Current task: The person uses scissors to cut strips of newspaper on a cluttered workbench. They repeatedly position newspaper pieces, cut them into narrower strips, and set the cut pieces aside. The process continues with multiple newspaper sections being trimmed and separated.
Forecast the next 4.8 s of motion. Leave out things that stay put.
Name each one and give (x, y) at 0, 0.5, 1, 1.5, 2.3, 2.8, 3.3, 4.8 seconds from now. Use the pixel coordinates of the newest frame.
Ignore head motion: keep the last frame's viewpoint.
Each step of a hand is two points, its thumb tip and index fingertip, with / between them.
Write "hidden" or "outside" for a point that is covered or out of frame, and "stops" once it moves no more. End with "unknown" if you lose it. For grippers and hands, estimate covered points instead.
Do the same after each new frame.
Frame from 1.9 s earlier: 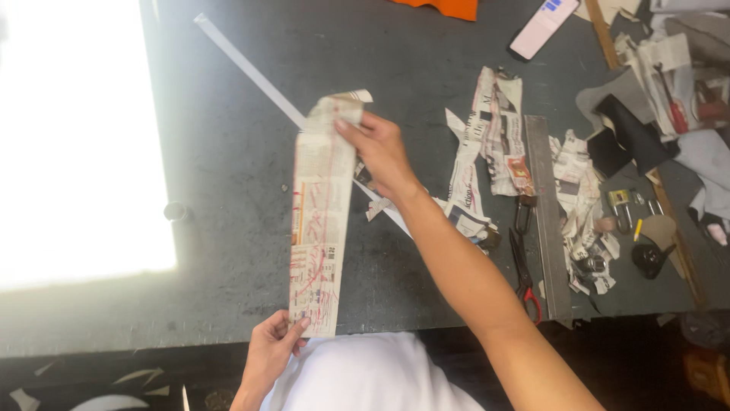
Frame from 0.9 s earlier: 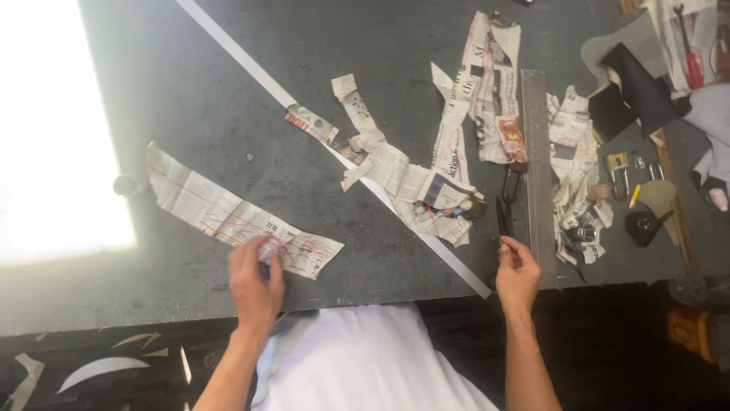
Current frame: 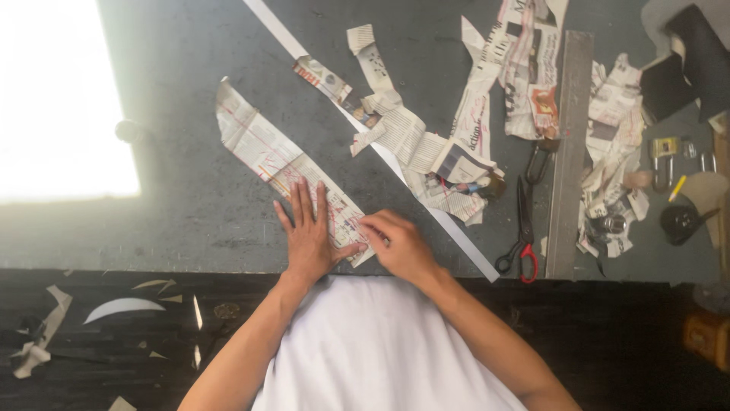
wide newspaper pattern piece with red markings: (291, 171) (293, 173) (280, 161) (287, 162) stops
scissors with red and black handles: (525, 236) (525, 236) (525, 236) (525, 236) (506, 227) (505, 222) (507, 226) (311, 259)
left hand: (364, 250)/(315, 186) (290, 170)/(271, 139) (222, 109)/(217, 80) (279, 177)/(277, 159) (331, 214)/(312, 186) (325, 211)/(318, 188) (332, 219)/(318, 191) (334, 220)/(320, 191)
right hand: (370, 229)/(365, 221) (347, 244)/(341, 211) (351, 239)/(347, 208) (361, 235)/(361, 211) (517, 254)/(527, 241) (507, 257)/(520, 238) (509, 266)/(538, 234) (327, 320)/(341, 304)

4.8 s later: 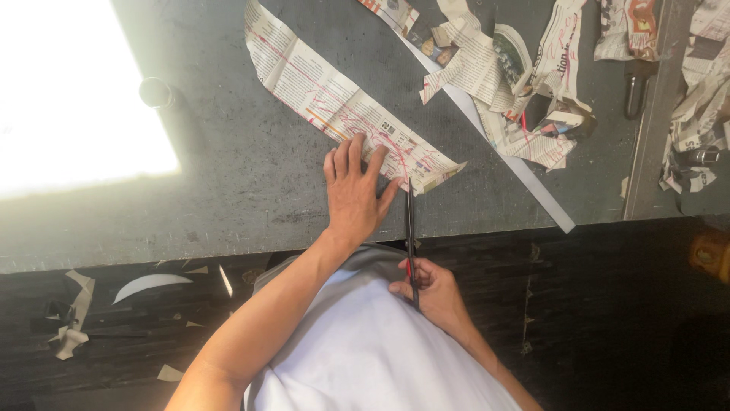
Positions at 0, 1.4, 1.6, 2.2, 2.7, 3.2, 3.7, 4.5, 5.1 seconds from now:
scissors with red and black handles: (411, 242) (416, 227) (416, 222) (421, 207) (424, 198) (419, 184) (409, 170) (396, 155) (389, 149)
left hand: (398, 182)/(384, 149) (399, 184)/(385, 148) (397, 183)/(382, 145) (400, 191)/(373, 133) (405, 197)/(370, 129) (407, 198)/(349, 127) (409, 199)/(349, 128) (388, 160)/(347, 125) (363, 142)/(298, 71)
right hand: (390, 289)/(399, 269) (401, 276)/(412, 260) (403, 272)/(413, 258) (423, 263)/(432, 247) (437, 250)/(446, 230) (437, 237)/(445, 218) (434, 222)/(441, 203) (425, 208)/(432, 190) (420, 203)/(426, 186)

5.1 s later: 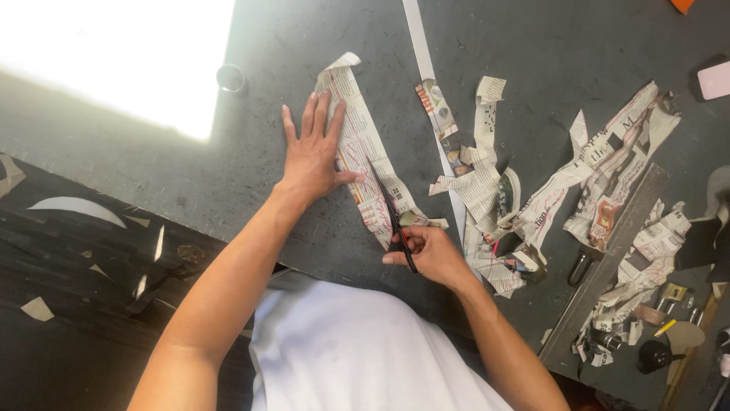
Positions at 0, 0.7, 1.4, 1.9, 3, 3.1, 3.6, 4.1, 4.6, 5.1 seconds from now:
wide newspaper pattern piece with red markings: (360, 153) (355, 147) (351, 143) (345, 144) (339, 131) (339, 131) (338, 132) (338, 133) (337, 132) (339, 125)
scissors with red and black handles: (392, 215) (386, 202) (377, 181) (368, 165) (362, 141) (361, 139) (358, 136) (353, 127) (350, 122) (357, 127)
left hand: (360, 187)/(338, 104) (359, 193)/(329, 96) (359, 191)/(322, 94) (359, 191)/(320, 93) (323, 102)/(323, 74) (323, 101)/(324, 57) (326, 105)/(326, 39) (327, 106)/(326, 37) stops
right hand: (385, 261)/(394, 248) (378, 249)/(389, 237) (370, 232)/(380, 220) (362, 214)/(371, 202) (355, 192)/(365, 180) (356, 191)/(365, 179) (354, 185)/(366, 172) (350, 179)/(362, 169) (347, 172)/(359, 162) (350, 173)/(362, 160)

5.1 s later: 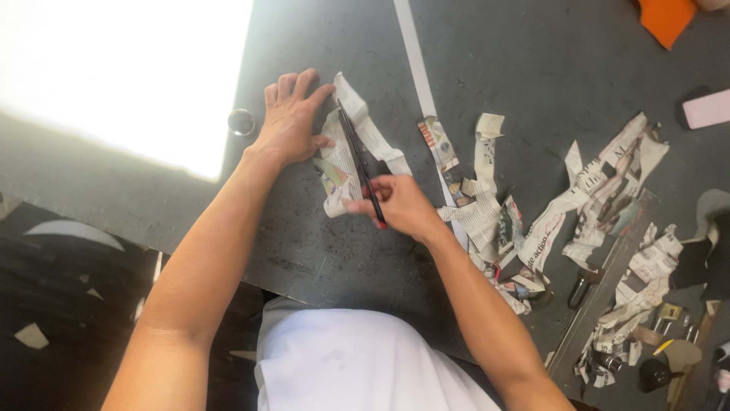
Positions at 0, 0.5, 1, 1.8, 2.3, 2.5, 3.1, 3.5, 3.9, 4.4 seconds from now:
wide newspaper pattern piece with red markings: (339, 166) (353, 173) (338, 215) (358, 224) (379, 239) (393, 237) (399, 263) (390, 278) (369, 286) (365, 279)
scissors with red and black handles: (362, 169) (559, 344) (556, 380) outside stops
long narrow newspaper offcut with flared end: hidden (400, 196) (400, 196) (386, 227) (455, 254) (495, 263) (629, 287) (461, 283) (460, 296) (461, 296)
left hand: (329, 148)/(331, 87) (351, 170)/(338, 126) (347, 279)/(350, 272) (364, 272)/(370, 252) (344, 264)/(346, 258) (349, 268)/(353, 267) (371, 301)/(366, 285) (359, 294)/(370, 294) (350, 299)/(338, 280) (346, 292)/(341, 263)
right hand: (351, 210)/(361, 198) (512, 337)/(528, 333) (508, 358)/(531, 349) (392, 244)/(397, 228) (452, 247)/(452, 233) (491, 256)/(492, 243) (601, 253)/(608, 239) (452, 288)/(450, 277) (459, 282)/(459, 272) (529, 242)/(531, 236)

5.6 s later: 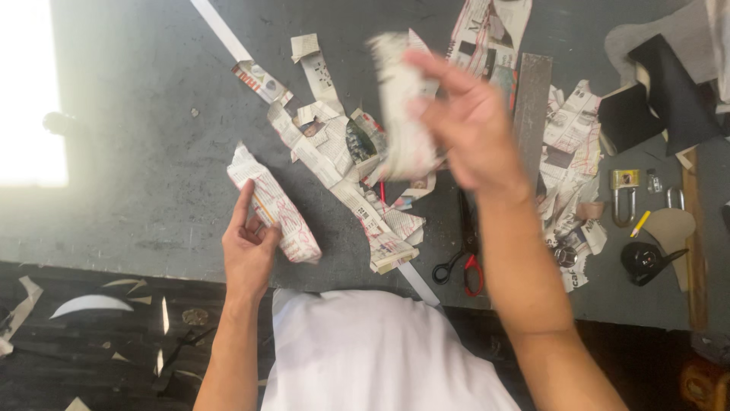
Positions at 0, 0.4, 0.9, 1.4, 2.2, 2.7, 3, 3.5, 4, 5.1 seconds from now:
wide newspaper pattern piece with red markings: (274, 205) (253, 199) (274, 188) (291, 169) (407, 141) (491, 62) (470, 86) (494, 71) stops
newspaper strip with bold headline lettering: (405, 108) (346, 183) (329, 197) stops
narrow newspaper strip with purple picture: hidden (426, 113) (424, 112) (398, 119) (318, 172) stops
left hand: (279, 228)/(251, 185) (272, 230)/(230, 183) (289, 218)/(239, 164) (306, 197)/(260, 130) (389, 222)/(383, 148) (247, 229)/(228, 197) (195, 216)/(160, 201) (198, 214)/(174, 188) (211, 195)/(194, 175) (238, 200)/(213, 175)
right hand: (416, 110)/(413, 56) (358, 153)/(360, 118) (426, 165)/(436, 144) (404, 156)/(399, 126) (428, 143)/(423, 131) (493, 76)/(497, 60) (478, 115)/(488, 94) (420, 158)/(414, 142) (387, 223)/(379, 213) (530, 278)/(529, 266)

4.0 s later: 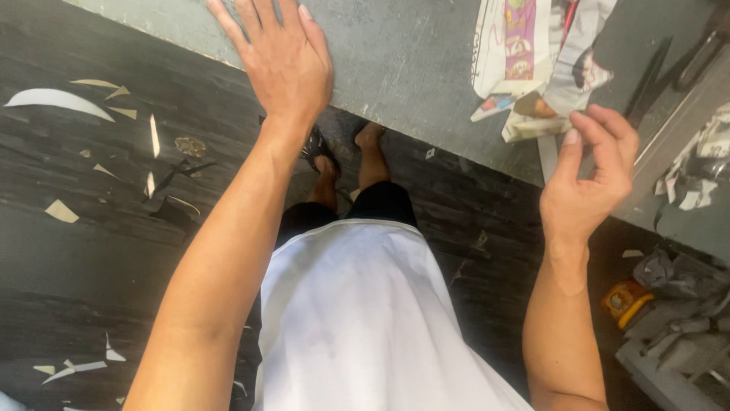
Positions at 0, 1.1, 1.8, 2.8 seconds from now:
left hand: (303, 11)/outside (341, 32)/outside (340, 70)/(315, 18) (431, 48)/outside
right hand: (573, 137)/(572, 120) (706, 247)/(715, 235) outside outside

